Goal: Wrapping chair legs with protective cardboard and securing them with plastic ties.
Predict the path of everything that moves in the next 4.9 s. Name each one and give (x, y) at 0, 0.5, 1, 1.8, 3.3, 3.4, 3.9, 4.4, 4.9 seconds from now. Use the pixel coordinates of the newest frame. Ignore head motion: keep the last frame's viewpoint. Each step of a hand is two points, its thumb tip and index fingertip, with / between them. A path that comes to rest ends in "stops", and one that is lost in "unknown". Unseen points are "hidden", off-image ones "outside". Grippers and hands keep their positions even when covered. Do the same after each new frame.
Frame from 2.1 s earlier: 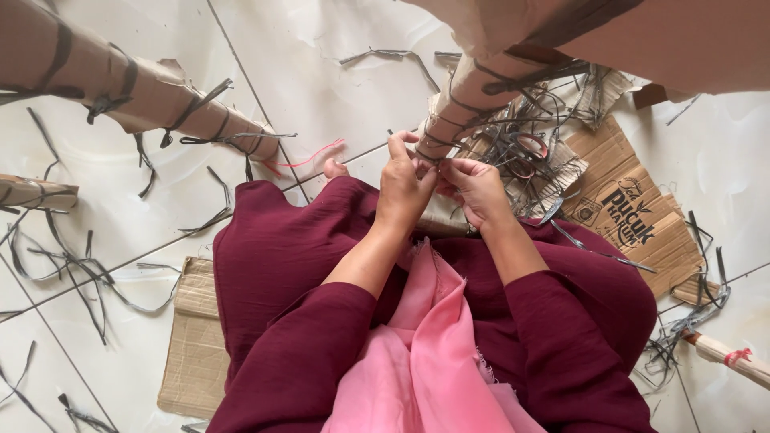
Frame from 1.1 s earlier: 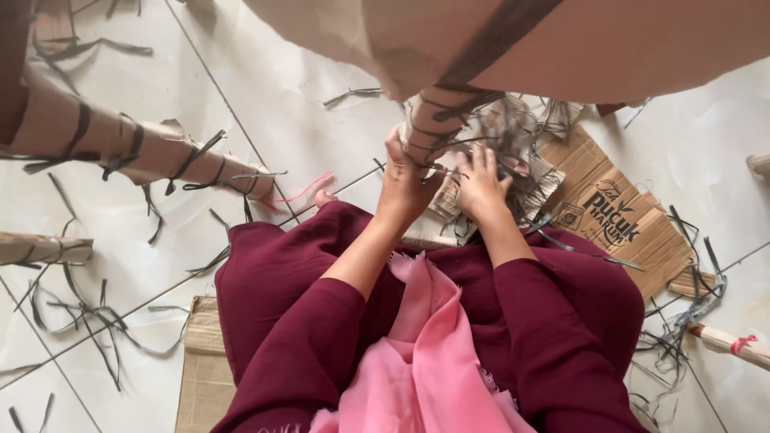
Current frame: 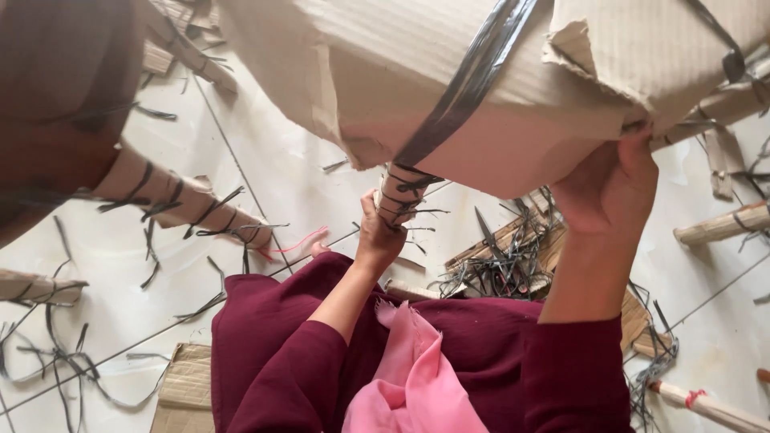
wooden chair with cardboard-covered round seat: (493, 90) (483, 69) (469, 66) (461, 87) (449, 106) (455, 111) (489, 134) stops
torn curled cardboard piece: (411, 292) (411, 292) (411, 292) (411, 292) (411, 292) (411, 292) (421, 286) (461, 254) (581, 213)
left hand: (394, 226)/(378, 191) (357, 203)/(346, 176) (329, 160)/(318, 138) (334, 200)/(288, 153) (381, 158)/(411, 166) (418, 187)/(421, 211) (429, 296)/(411, 274) (460, 267)/(463, 233) (454, 272)/(439, 218)
right hand: (641, 128)/(619, 106) (544, 146)/(542, 102) (425, 161)/(431, 133) (401, 257)/(410, 212) (433, 250)/(439, 218) (477, 265)/(474, 242) (479, 278)/(474, 268) (457, 265)/(455, 250) (584, 211)/(653, 203)

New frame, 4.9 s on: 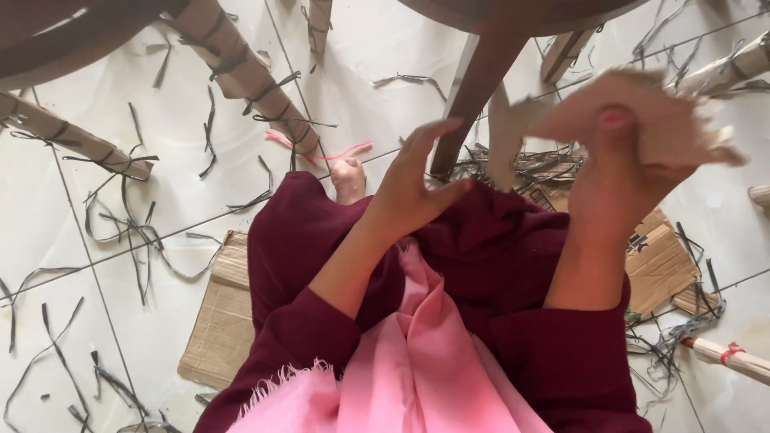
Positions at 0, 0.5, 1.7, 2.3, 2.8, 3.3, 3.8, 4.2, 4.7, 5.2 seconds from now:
torn curled cardboard piece: (614, 120) (498, 153) (446, 203) (448, 146) (502, 125) (480, 97) (496, 88) (495, 89) (492, 93) (487, 111)
dark plastic tie: hidden hidden (470, 164) (547, 108) (542, 125) (542, 117) (529, 120) (553, 159) (538, 105) (528, 108)
left hand: (467, 187)/(458, 124) (467, 218)/(471, 141) (452, 242)/(463, 233) (473, 161)/(472, 147) (526, 123)/(520, 114) (494, 81)/(433, 55) (505, 99)/(481, 59) (502, 106)/(482, 66) (502, 109)/(481, 67) (480, 84)/(479, 42)
right hand: (617, 117)/(699, 96) (503, 133)/(506, 133) (463, 168)/(467, 160) (555, 119)/(537, 127) (506, 151)/(514, 101) (554, 70)/(573, 72) (516, 86)/(530, 60) (565, 152)/(581, 167) (555, 91)/(546, 94) (537, 79)/(532, 80)

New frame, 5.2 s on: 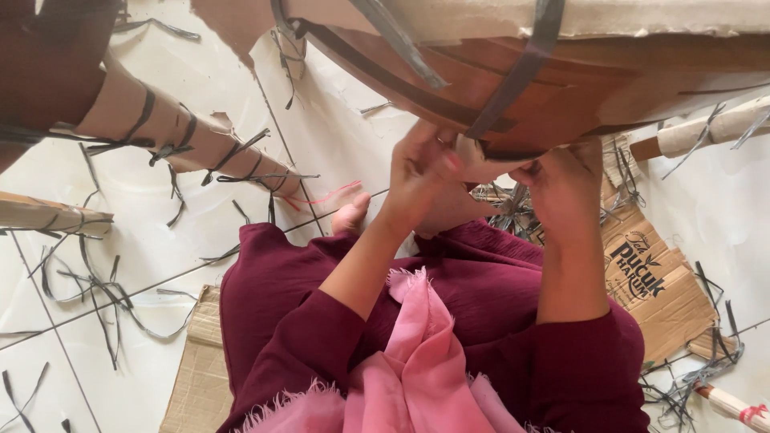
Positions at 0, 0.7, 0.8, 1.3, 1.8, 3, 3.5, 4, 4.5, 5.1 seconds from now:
torn curled cardboard piece: (472, 183) (467, 182) (465, 177) (449, 151) stops
dark plastic tie: (520, 172) (399, 122) (397, 132) (450, 178) (472, 161) (525, 188) (508, 193) (516, 193) (505, 177) (496, 173)
left hand: (462, 157)/(461, 105) (461, 140)/(445, 133) (473, 176)/(452, 132) (467, 181)/(482, 180) (509, 248)/(545, 248) (502, 184)/(518, 170) (501, 182)/(513, 162) (502, 206)/(518, 193) (506, 213)/(519, 206) (499, 210)/(512, 206)
right hand: (530, 139)/(524, 142) (539, 143)/(547, 134) (535, 163)/(546, 144) (485, 151)/(502, 170) (490, 185)/(485, 172) (545, 203)/(573, 200) (528, 185)/(539, 182) (521, 195)/(524, 173) (525, 200)/(522, 181) (523, 189)/(525, 173)

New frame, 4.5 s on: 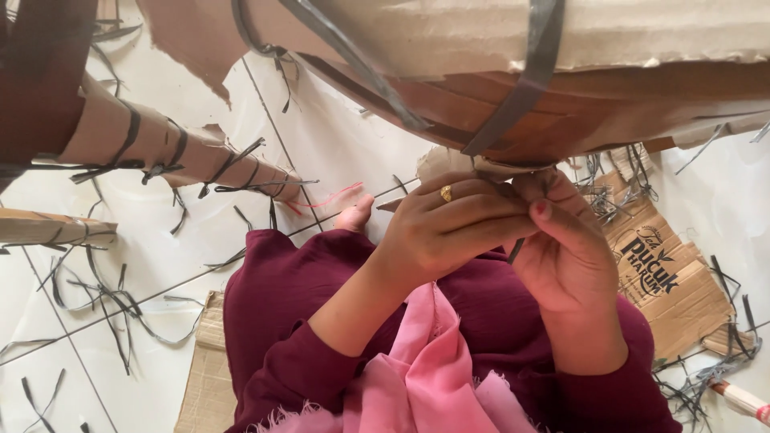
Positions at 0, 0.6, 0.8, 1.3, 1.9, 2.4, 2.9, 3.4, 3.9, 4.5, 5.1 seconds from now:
dark plastic tie: (517, 186) (508, 183) (512, 185) (538, 197) (562, 174) (553, 195) (563, 202) (558, 188) (547, 183) (539, 178) (542, 174)
left hand: (520, 229)/(534, 222) (512, 224)/(526, 221) (511, 224)/(522, 219) (500, 209)/(521, 209) (544, 191)/(550, 204) (531, 188)/(533, 167) (532, 190)/(551, 181) (530, 197)/(544, 179) (513, 192)/(537, 180) (520, 198)/(536, 181) (523, 183)/(516, 167)
right hand: (540, 211)/(536, 188) (538, 200)/(541, 182) (535, 203)/(541, 191) (592, 174)/(573, 184) (583, 157)/(606, 165) (550, 204)/(567, 198) (565, 207)/(631, 187) (544, 218)/(593, 219) (550, 181)/(566, 178) (527, 191)/(535, 176) (556, 184)/(540, 174)

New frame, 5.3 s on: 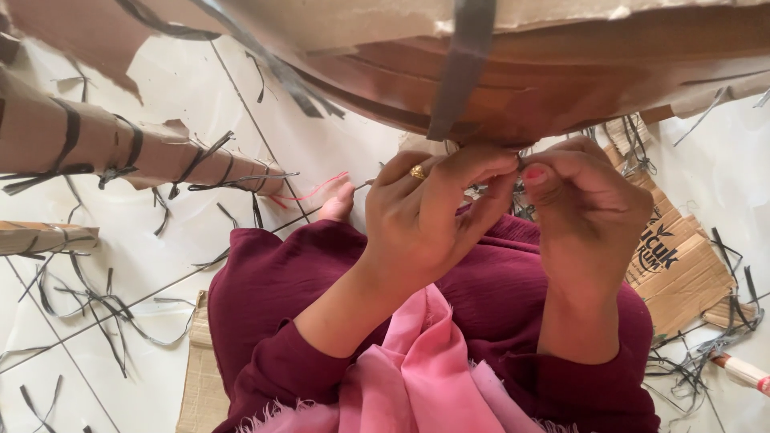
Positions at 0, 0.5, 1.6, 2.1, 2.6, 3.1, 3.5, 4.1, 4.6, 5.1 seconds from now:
dark plastic tie: (521, 159) (519, 160) (497, 250) stops
dark plastic tie: hidden hidden hidden hidden hidden (406, 317) (406, 317) (406, 317) (394, 306) (438, 260)
bunch of dark plastic ties: hidden hidden (504, 259) (504, 259) (504, 259) (504, 259) (504, 259) (486, 259) stops
left hand: (499, 165)/(494, 153) (474, 161)/(463, 202) (349, 200)/(342, 182) (393, 232)/(392, 220) (403, 291)/(387, 266) (392, 297)/(386, 291) (418, 356)/(420, 347) (424, 377)/(436, 337) (418, 367)/(428, 333) (432, 363)/(439, 326)
right hand: (522, 171)/(525, 165) (541, 146)/(548, 157) (510, 327)/(520, 304) (460, 317)/(482, 300) (444, 315)/(453, 302) (454, 339)/(468, 333) (443, 320)/(435, 283) (475, 253)/(498, 222) (400, 283)/(406, 285) (456, 236)/(454, 231)

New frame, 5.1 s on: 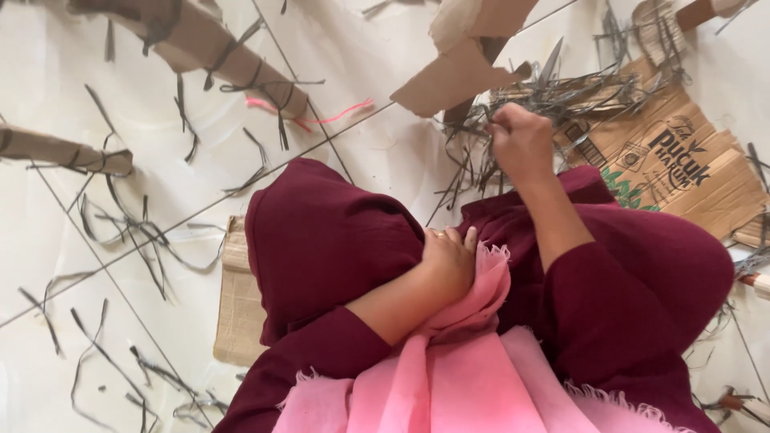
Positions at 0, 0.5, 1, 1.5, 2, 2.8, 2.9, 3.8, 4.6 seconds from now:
torn curled cardboard piece: (457, 63) (457, 63) (457, 63) (457, 63) (457, 63) (478, 59) (490, 59) (494, 53) (496, 55)
dark plastic tie: (475, 150) (595, 139) (511, 148) (510, 123) (513, 157) (523, 72) (540, 71) (548, 43) (459, 7)
left hand: (464, 259)/(470, 228) (498, 178)/(485, 127) (498, 143)/(510, 140) (499, 136)/(504, 131) (489, 157)/(474, 155) (490, 80)/(448, 25) (496, 75)/(431, 5) (493, 68)/(456, 39) (461, 36)/(476, 5)
right hand: (494, 129)/(492, 123) (589, 112)/(597, 110) (568, 165)/(561, 159) (584, 120)/(585, 95) (527, 151)/(530, 149) (498, 84)/(529, 95) (513, 75)/(542, 87) (564, 45)/(562, 37) (519, 55)/(512, 61)

